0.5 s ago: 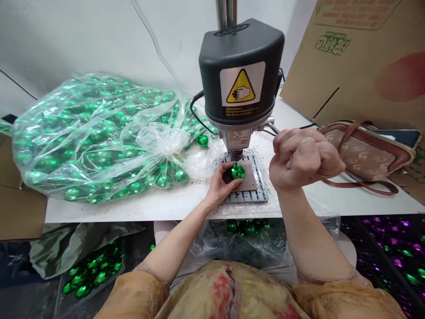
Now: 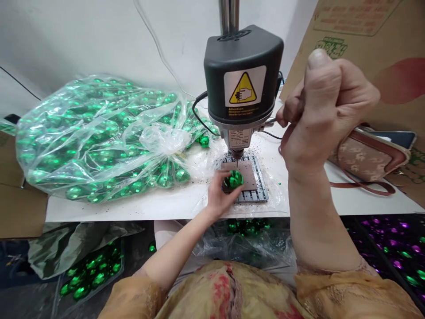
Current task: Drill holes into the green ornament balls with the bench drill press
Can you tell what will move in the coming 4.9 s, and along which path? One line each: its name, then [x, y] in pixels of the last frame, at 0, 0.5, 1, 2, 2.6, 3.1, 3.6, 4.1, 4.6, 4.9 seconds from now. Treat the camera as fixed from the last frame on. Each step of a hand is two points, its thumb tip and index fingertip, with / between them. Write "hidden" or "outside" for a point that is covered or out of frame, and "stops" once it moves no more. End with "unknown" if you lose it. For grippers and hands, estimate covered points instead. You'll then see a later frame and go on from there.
green ornament ball: [205, 141] [205, 141] [203, 137] [243, 168] [242, 168] [241, 169] [249, 190] hidden hidden hidden
left hand: [244, 189]/[234, 177] [235, 197]/[239, 190] [208, 140]/[208, 135] [242, 176]/[234, 164] [242, 176]/[234, 164] [243, 176]/[233, 164] [251, 204]/[245, 190] [206, 164]/[214, 160] unknown
right hand: [320, 50]/[309, 106] [324, 55]/[306, 112] [324, 55]/[306, 112] [331, 57]/[309, 114] [314, 119]/[302, 152] [297, 145]/[297, 164] [320, 43]/[308, 103] [327, 48]/[303, 106] [325, 51]/[303, 109] [330, 50]/[306, 111]

